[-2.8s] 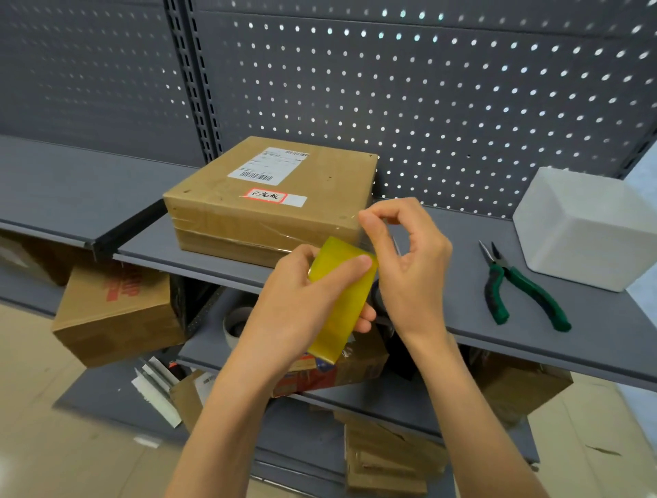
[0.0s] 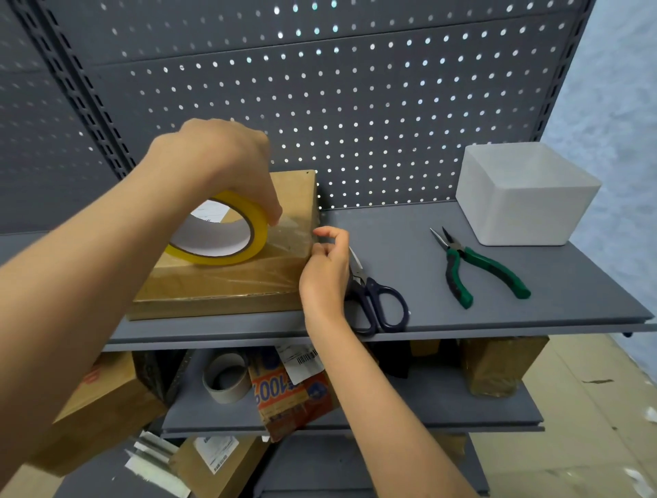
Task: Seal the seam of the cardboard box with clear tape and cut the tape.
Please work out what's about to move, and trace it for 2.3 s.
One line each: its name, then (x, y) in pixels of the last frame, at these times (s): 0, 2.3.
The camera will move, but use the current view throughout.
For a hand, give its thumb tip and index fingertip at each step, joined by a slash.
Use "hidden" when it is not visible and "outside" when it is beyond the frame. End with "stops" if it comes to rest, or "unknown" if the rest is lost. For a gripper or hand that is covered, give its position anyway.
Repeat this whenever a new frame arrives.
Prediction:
yellowish clear tape roll: (214, 221) (185, 225)
left hand: (278, 225)/(248, 191) (259, 228)/(256, 202)
right hand: (323, 246)/(309, 231) (250, 264)/(282, 238)

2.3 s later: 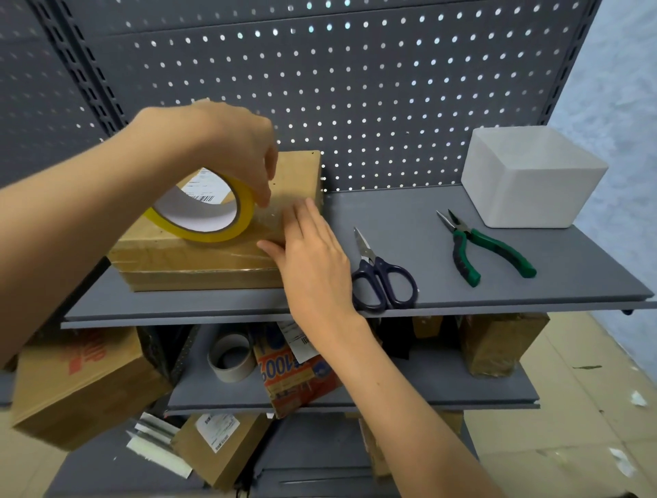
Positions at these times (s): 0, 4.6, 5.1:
yellowish clear tape roll: (197, 200) (173, 202) (191, 190)
dark-handled scissors: (379, 272) (348, 200) (363, 244)
left hand: (270, 205)/(267, 179) (223, 130)/(219, 133) (215, 113)/(211, 109)
right hand: (262, 240)/(293, 216) (343, 212)/(356, 232) (370, 254)/(379, 248)

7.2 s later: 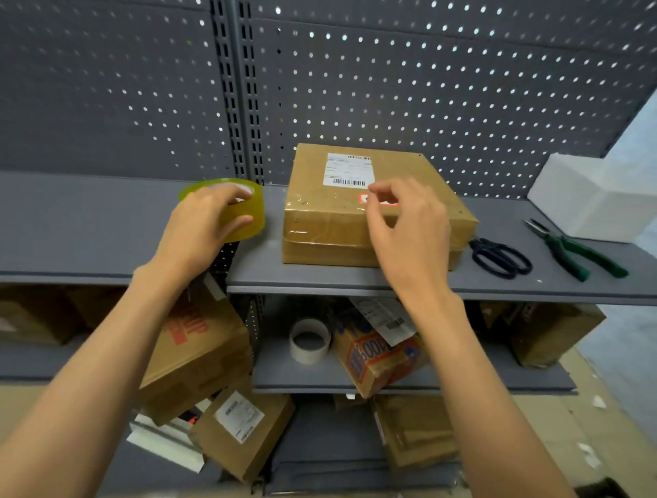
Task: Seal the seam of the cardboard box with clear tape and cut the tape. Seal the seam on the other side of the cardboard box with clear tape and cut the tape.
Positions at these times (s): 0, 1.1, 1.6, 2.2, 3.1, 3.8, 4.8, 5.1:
yellowish clear tape roll: (228, 209) (254, 215) stops
flat cardboard box with labels: (364, 205) (364, 205) (364, 205) (364, 205) (364, 205) (369, 195) (466, 39) (427, 100)
left hand: (250, 216)/(247, 194) (467, 210)/(471, 184) (436, 236)/(449, 204) (455, 234)/(436, 194) (444, 214)/(410, 184) (355, 202)/(289, 185) (469, 153)/(397, 124) (335, 145)/(374, 139)
right hand: (373, 192)/(370, 189) (508, 195)/(491, 176) (458, 227)/(464, 205) (452, 198)/(452, 196) (470, 186)/(441, 198) (444, 197)/(434, 192) (577, 139)/(505, 134) (554, 134)/(508, 132)

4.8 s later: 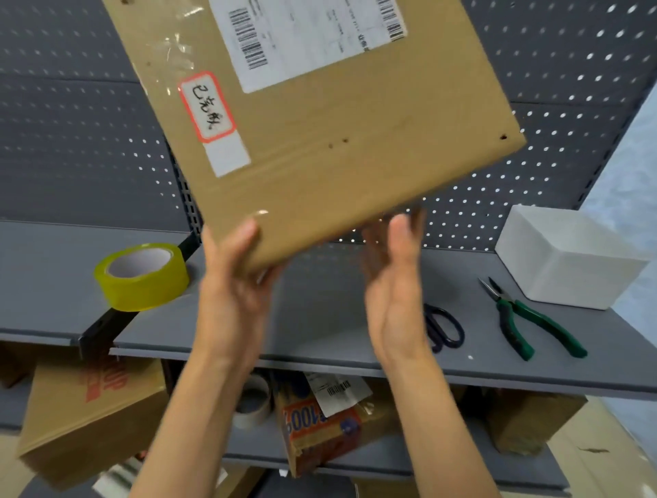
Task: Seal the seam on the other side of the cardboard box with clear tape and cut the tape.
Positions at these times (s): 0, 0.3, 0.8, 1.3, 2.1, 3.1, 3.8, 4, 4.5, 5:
yellowish clear tape roll: (142, 275) (142, 275) (142, 275) (142, 275) (142, 275) (145, 273) (119, 243) (88, 223) (61, 252) (79, 269)
flat cardboard box with labels: (313, 108) (301, 164) (293, 256) (296, 263) (300, 260) (316, 262) stops
left hand: (275, 231)/(256, 191) (183, 214)/(209, 210) (209, 257)/(222, 257) (221, 253)/(223, 257) (228, 241)/(226, 259) (156, 293)/(145, 267) (122, 241)/(130, 237) (92, 211)/(92, 228) (53, 236)/(75, 249) (81, 254)/(99, 264)
right hand: (389, 219)/(397, 195) (424, 201)/(411, 192) (377, 257)/(377, 254) (376, 261)/(370, 263) (379, 255)/(379, 260) (248, 243)/(248, 240) (173, 226)/(168, 222) (130, 207)/(131, 191) (80, 223)/(78, 198) (97, 240)/(81, 210)

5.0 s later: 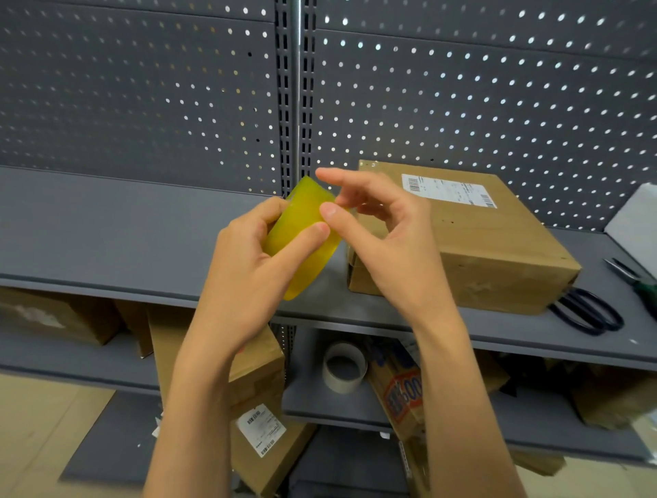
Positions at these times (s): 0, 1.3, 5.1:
yellowish clear tape roll: (304, 235) (359, 273) (386, 187)
left hand: (329, 220)/(317, 230) (409, 248)/(385, 258) (429, 189)/(414, 178)
right hand: (323, 204)/(314, 170) (390, 214)/(390, 218) (420, 226)/(440, 200)

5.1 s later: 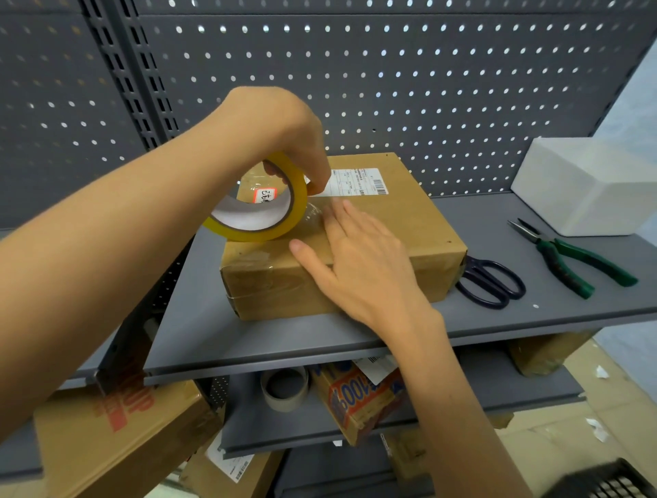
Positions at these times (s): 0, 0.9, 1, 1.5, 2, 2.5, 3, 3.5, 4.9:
dark-handled scissors: (486, 278) (486, 278) (486, 278) (486, 278) (486, 278) (486, 278) (474, 276) (506, 225) (378, 283)
left hand: (306, 189)/(280, 182) (321, 175)/(289, 179) (324, 175)/(292, 177) (328, 172)/(297, 169) (326, 173)/(298, 171) (330, 179)/(296, 171) (331, 180)/(293, 169) (330, 182)/(295, 173) (330, 175)/(296, 170)
right hand: (294, 238)/(323, 198) (285, 235)/(320, 201) (287, 234)/(324, 198) (291, 230)/(341, 197) (337, 212)/(357, 214) (504, 229)/(495, 244) (473, 269)/(487, 270) (503, 227)/(520, 227) (368, 281)/(416, 268)

